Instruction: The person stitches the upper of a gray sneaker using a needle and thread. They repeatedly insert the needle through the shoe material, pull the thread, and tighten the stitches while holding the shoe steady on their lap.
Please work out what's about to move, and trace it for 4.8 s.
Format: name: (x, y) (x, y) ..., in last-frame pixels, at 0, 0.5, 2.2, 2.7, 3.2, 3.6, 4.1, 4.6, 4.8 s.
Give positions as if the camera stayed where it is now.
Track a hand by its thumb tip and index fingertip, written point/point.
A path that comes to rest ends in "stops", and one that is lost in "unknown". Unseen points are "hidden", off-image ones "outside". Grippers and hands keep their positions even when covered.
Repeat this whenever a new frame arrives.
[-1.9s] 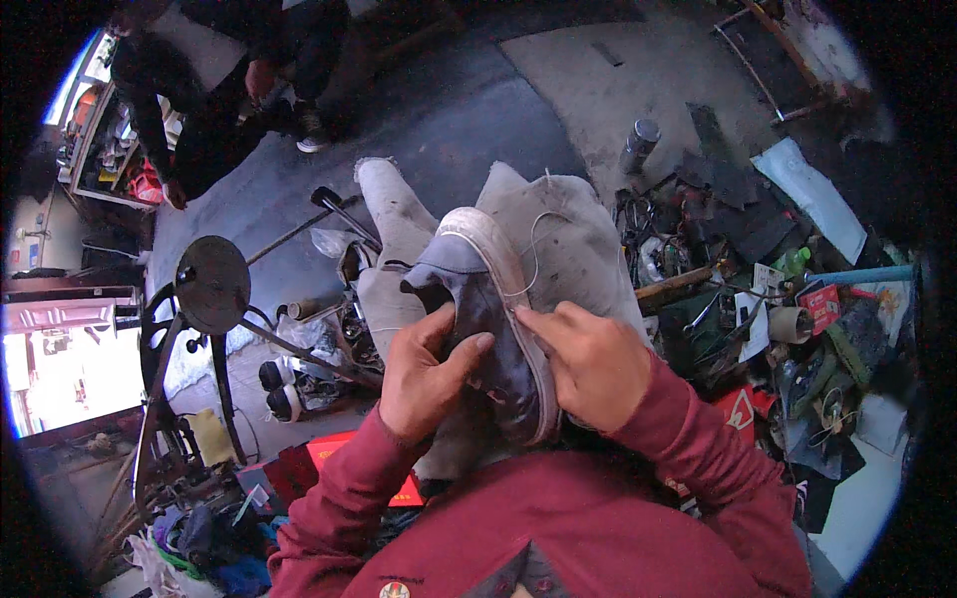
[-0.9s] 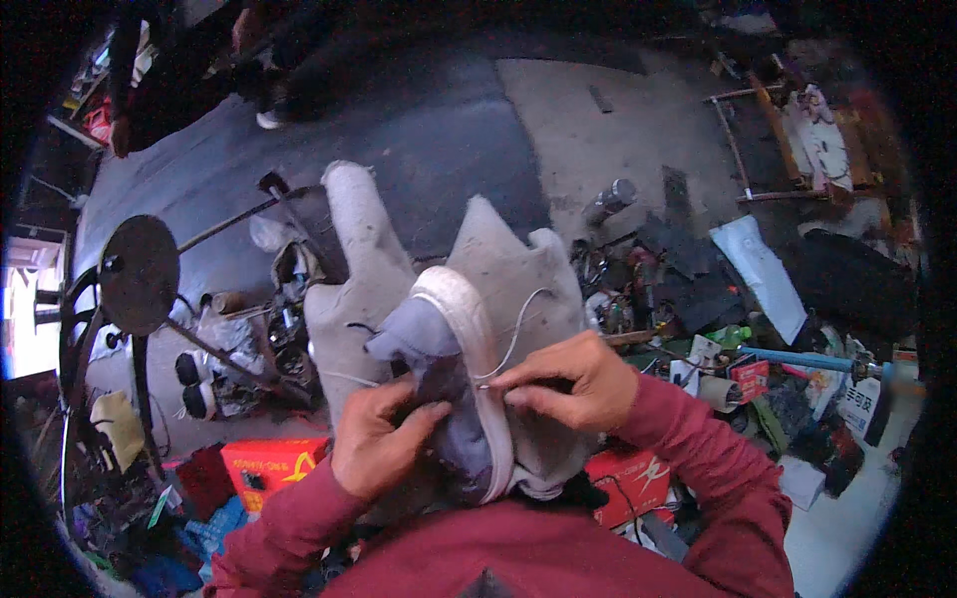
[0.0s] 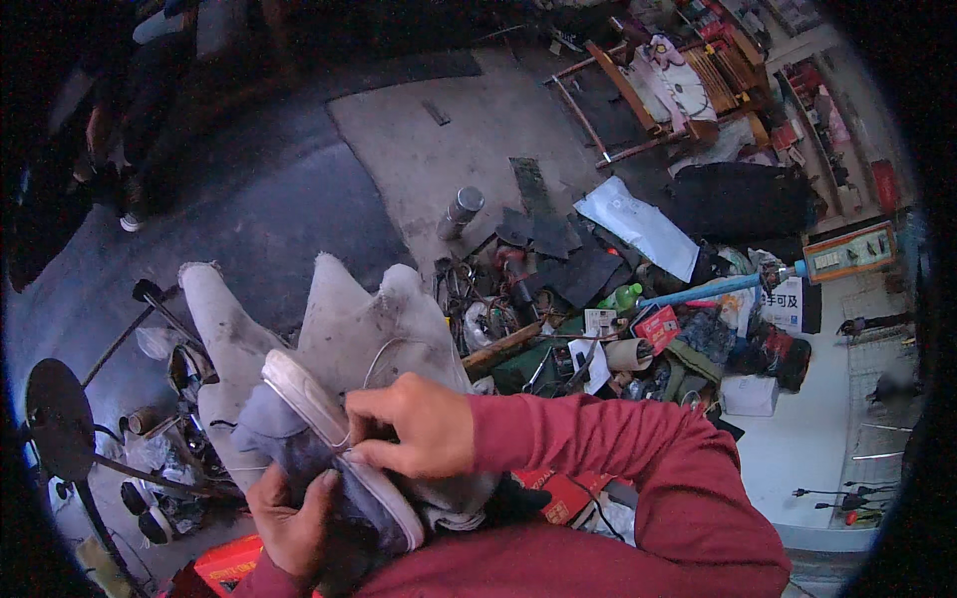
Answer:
gray sneaker with white sole: (329, 454) (338, 459) (353, 461) (348, 467) (348, 464) (334, 467) (344, 471) stops
stitching needle (hooked awl): (348, 450) (370, 441) (400, 422) (436, 458) (426, 440) (402, 438) (385, 453) (406, 479) (387, 435)
white thread: (368, 377) (368, 377) (383, 401) (379, 415) (387, 414) (370, 430) (374, 428) (359, 427) (358, 417)
left hand: (329, 478)/(323, 454) (299, 471)/(298, 466) (338, 461)/(329, 474) (330, 451)/(329, 439) (321, 452)/(314, 439) (176, 453)/(177, 457) (354, 472)/(361, 454) (337, 447)/(331, 439) (333, 452)/(327, 447)
right hand: (359, 456)/(364, 435) (379, 453)/(381, 432) (378, 448)/(414, 399) (432, 480)/(387, 425) (399, 478)/(424, 447) (372, 468)/(392, 428) (397, 468)/(399, 448) (422, 489)/(406, 471) (400, 442)/(396, 429)

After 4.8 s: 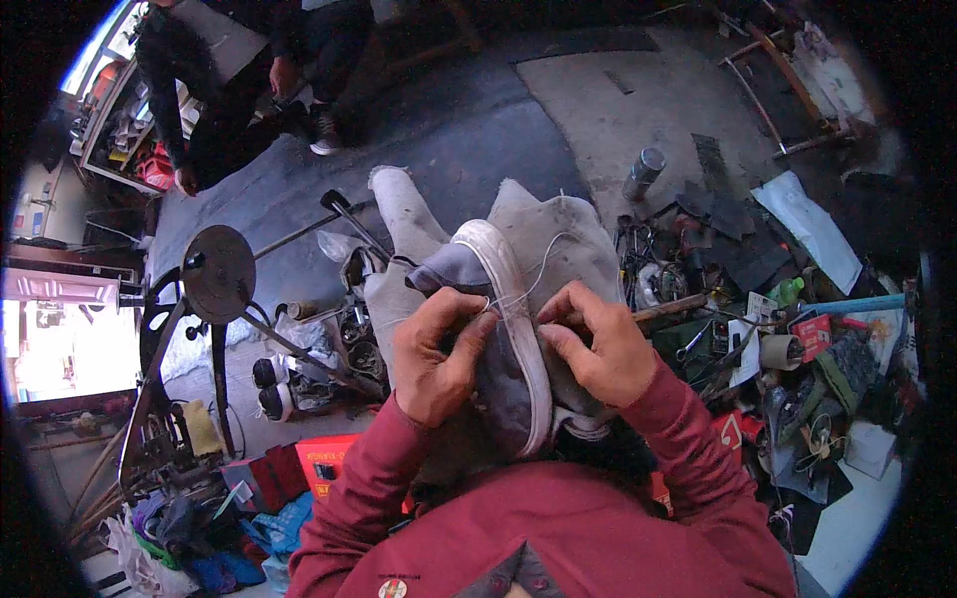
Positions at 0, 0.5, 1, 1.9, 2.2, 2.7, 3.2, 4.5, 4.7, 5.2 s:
stitching needle (hooked awl): (541, 323) (753, 244) (555, 324) (574, 324) (690, 298) (545, 364) (541, 364) (527, 340) (513, 341) (531, 337)
white thread: (520, 296) (604, 277) (550, 287) (548, 309) (570, 320) stops
left hand: (488, 321)/(483, 316) (488, 312)/(484, 308) (436, 291)/(458, 297) (280, 302)/(298, 307) (354, 334)/(329, 307) (494, 357)/(465, 360) (490, 352)/(492, 351) (481, 368)/(486, 356) (481, 365)/(486, 352) (449, 343)/(448, 347)
right hand: (551, 331)/(551, 319) (765, 228)/(742, 211) (508, 347)/(542, 312) (546, 343)/(564, 332) (689, 295)/(694, 276) (559, 379)/(534, 339) (562, 377)/(533, 338) (534, 353)/(530, 338) (521, 351)/(521, 329) (534, 350)/(541, 332)

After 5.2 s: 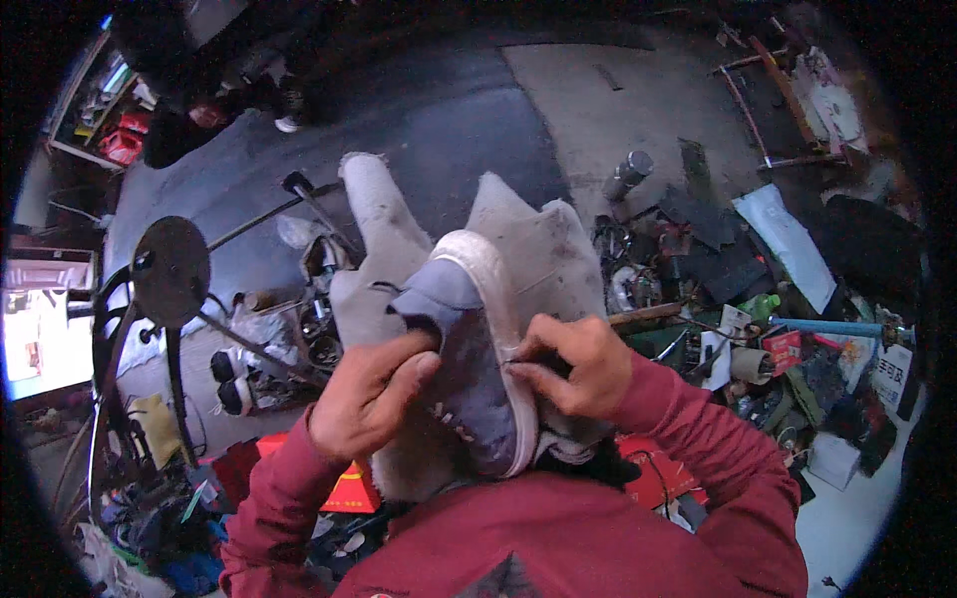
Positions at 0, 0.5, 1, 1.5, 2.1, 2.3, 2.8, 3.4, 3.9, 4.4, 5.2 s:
stitching needle (hooked awl): (514, 360) (511, 361) (505, 354) (534, 359) (579, 365) (533, 382) (605, 362) (538, 363) (518, 380) (510, 364) (748, 297)
white thread: (508, 347) (428, 369) (500, 341) (525, 347) (543, 353) (518, 360) (553, 352) (521, 348) (516, 359) (510, 347) (602, 317)
left hand: (427, 368)/(424, 369) (354, 359)/(376, 368) (475, 373)/(432, 382) (468, 375)/(465, 375) (466, 362)/(459, 366) (470, 356)/(466, 353) (470, 358)/(460, 345) (300, 314)/(309, 330) (489, 378)/(500, 359) (479, 365)/(476, 358) (476, 352)/(472, 347)
right hand: (516, 373)/(526, 355) (512, 371)/(525, 345) (516, 360)/(524, 339) (513, 380)/(542, 340) (570, 384)/(572, 347) (537, 403)/(501, 346) (581, 375)/(595, 361) (501, 381)/(533, 350) (527, 397)/(525, 370) (537, 383)/(537, 367) (768, 282)/(750, 274)

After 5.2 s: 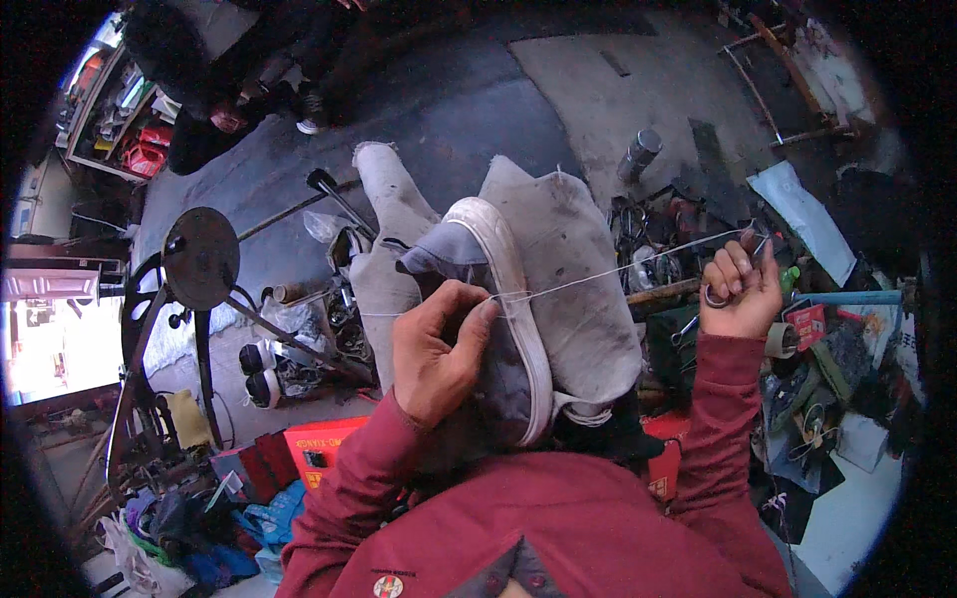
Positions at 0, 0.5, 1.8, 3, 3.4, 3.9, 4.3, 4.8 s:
stitching needle (hooked awl): (757, 250) (554, 318) hidden (535, 332) stops
white thread: (610, 271) (528, 297) (525, 320) (525, 320) (525, 320) (525, 320) (522, 321) (443, 329)
left hand: (489, 309)/(486, 305) (404, 277)/(431, 286) (397, 317)/(394, 286) (511, 346)/(491, 296) (512, 345)/(501, 317) (487, 340)/(485, 324) (421, 331)/(434, 320) (385, 301)/(404, 318)
right hand: (775, 233)/(755, 225) (510, 346)/(544, 309) (653, 334)/(641, 298) (552, 342)/(541, 332) (545, 346)/(541, 328) (536, 341)/(541, 317) (538, 337)/(546, 322) (540, 335)/(547, 312)

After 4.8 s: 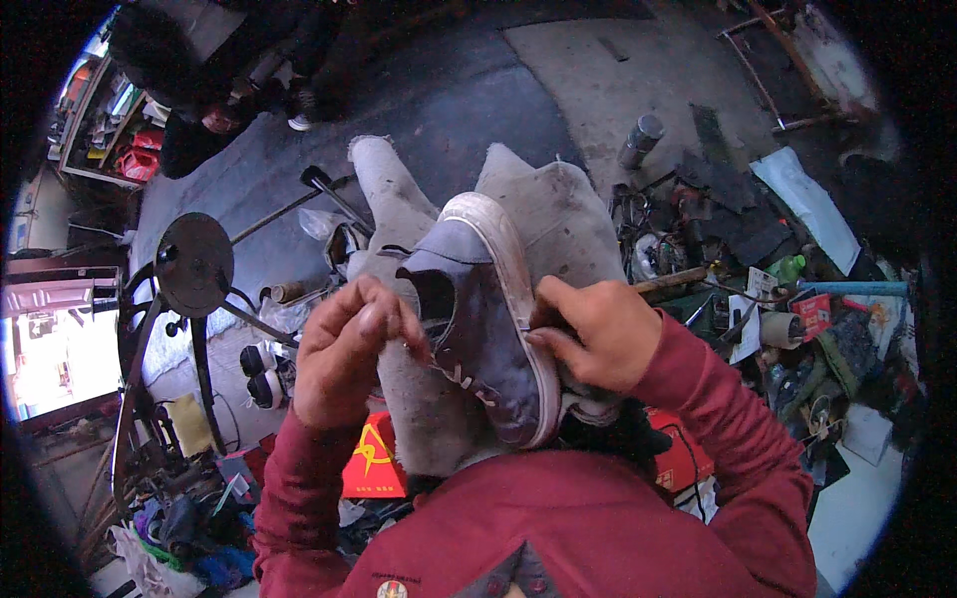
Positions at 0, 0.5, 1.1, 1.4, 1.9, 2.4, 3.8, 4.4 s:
stitching needle (hooked awl): (532, 329) (530, 323) (551, 324) (586, 322) (578, 329) (569, 336) (564, 361) (567, 350)
white thread: (437, 341) (520, 320) (540, 326) (563, 320) (569, 325) (544, 322) (535, 328) (524, 325)
left hand: (376, 309)/(397, 325) (488, 341)/(447, 362) (480, 331)/(468, 347) (479, 331)/(480, 332) (478, 320)/(471, 322) (360, 316)/(363, 302) (506, 369)/(522, 349) (490, 338)/(496, 334)
right hand: (542, 334)/(549, 310) (540, 327)/(543, 305) (529, 342)/(561, 303) (571, 338)/(608, 308) (618, 318)/(597, 336) (526, 366)/(556, 326) (558, 343)/(542, 351) (577, 362)/(567, 351)

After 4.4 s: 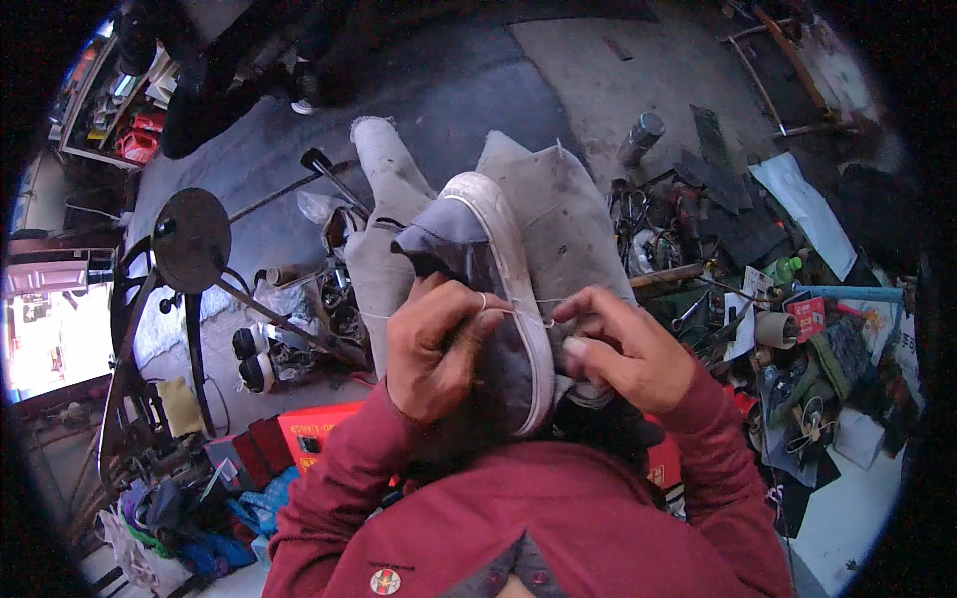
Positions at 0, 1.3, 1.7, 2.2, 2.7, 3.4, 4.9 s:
stitching needle (hooked awl): (565, 332) hidden (569, 322) (571, 332) (629, 274) (551, 355) (551, 325)
white thread: (523, 305) (565, 290) (551, 291) (389, 287) (582, 294) stops
left hand: (488, 316)/(495, 312) (494, 286)/(491, 285) (342, 250)/(390, 258) (238, 229)/(260, 237) (392, 318)/(376, 283) (484, 330)/(467, 310) (512, 339)/(485, 267)
right hand: (575, 344)/(565, 333) (706, 249)/(700, 231) (524, 344)/(561, 312) (526, 340)/(558, 328) (616, 288)/(613, 246) (569, 371)/(542, 329) (569, 336)/(548, 325)

